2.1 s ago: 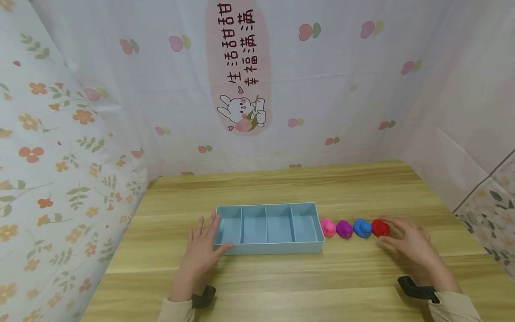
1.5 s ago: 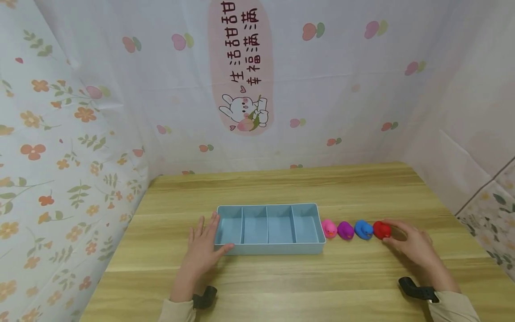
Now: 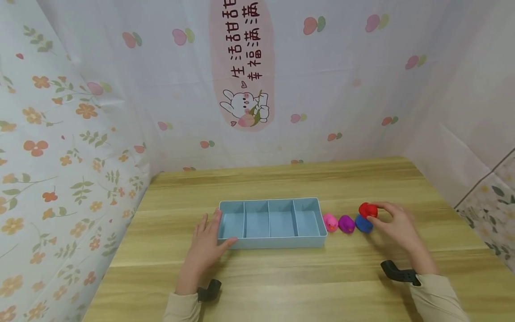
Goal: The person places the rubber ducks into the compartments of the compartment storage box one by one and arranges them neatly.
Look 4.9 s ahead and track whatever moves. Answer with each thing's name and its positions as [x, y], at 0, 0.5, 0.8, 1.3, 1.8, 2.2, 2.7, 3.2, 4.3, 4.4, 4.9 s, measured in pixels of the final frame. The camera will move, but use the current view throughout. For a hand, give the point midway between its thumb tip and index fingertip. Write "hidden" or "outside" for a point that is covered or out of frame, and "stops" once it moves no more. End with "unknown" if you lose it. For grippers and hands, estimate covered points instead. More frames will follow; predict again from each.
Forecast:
red rubber duck: [368, 210] [347, 207] [336, 203] [314, 202] [295, 206] [277, 209] [256, 210] [236, 213] [230, 223] stops
right hand: [374, 211] [352, 208] [342, 205] [319, 203] [298, 207] [280, 210] [258, 211] [237, 215] [232, 227] [232, 227] [228, 224]

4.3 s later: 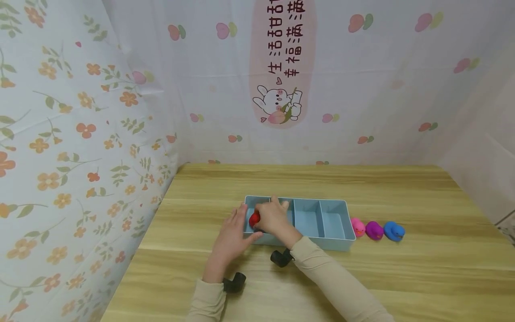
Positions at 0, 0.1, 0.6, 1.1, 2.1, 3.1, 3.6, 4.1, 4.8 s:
right hand: [257, 223] [257, 223] [254, 219] [269, 213] [310, 208] [350, 209] [379, 215] [393, 221] [396, 232]

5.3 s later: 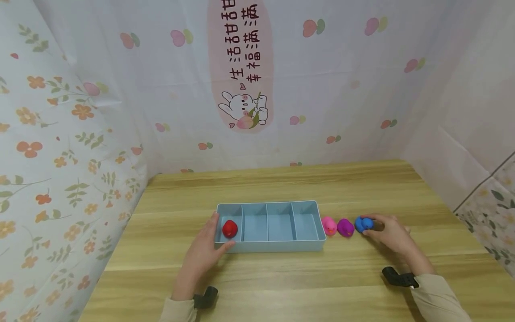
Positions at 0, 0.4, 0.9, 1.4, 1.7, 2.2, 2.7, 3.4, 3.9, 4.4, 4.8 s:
blue rubber duck: [364, 224] [362, 220] [351, 214] [335, 211] [322, 209] [301, 209] [279, 212] [254, 219] [252, 225] stops
right hand: [365, 225] [363, 220] [353, 215] [337, 212] [323, 210] [302, 211] [279, 213] [254, 220] [254, 227] stops

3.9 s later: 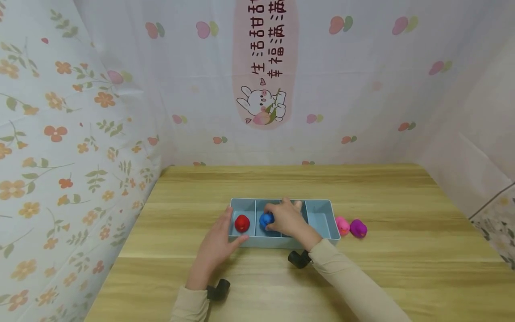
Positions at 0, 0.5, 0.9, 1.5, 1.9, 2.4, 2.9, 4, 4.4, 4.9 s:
right hand: [267, 223] [268, 227] [268, 225] [278, 216] [297, 216] [322, 217] [343, 219] [362, 231] [362, 230] [362, 223]

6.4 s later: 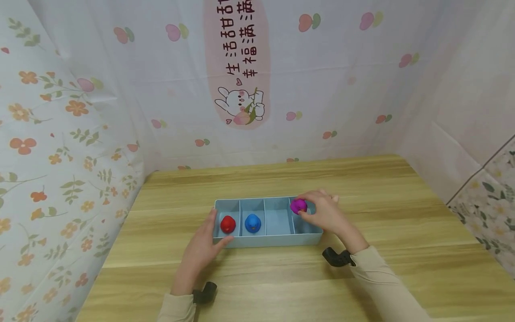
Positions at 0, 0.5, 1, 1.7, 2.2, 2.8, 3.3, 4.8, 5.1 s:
purple rubber duck: [299, 206] [284, 212] [278, 219] stops
right hand: [299, 208] [286, 215] [279, 224] [277, 226] [277, 224] [294, 210] [316, 209] [328, 221] [328, 220]

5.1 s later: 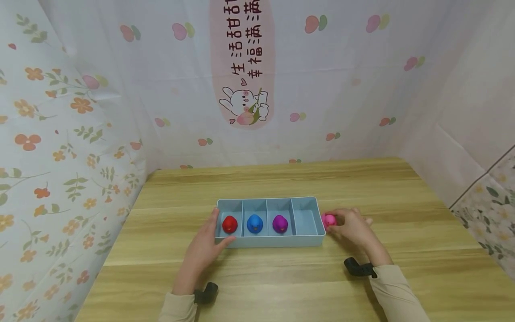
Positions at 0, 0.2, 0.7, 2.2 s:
pink rubber duck: [328, 220] [329, 217] [328, 205] [304, 220]
right hand: [331, 222] [332, 218] [330, 205] [305, 224]

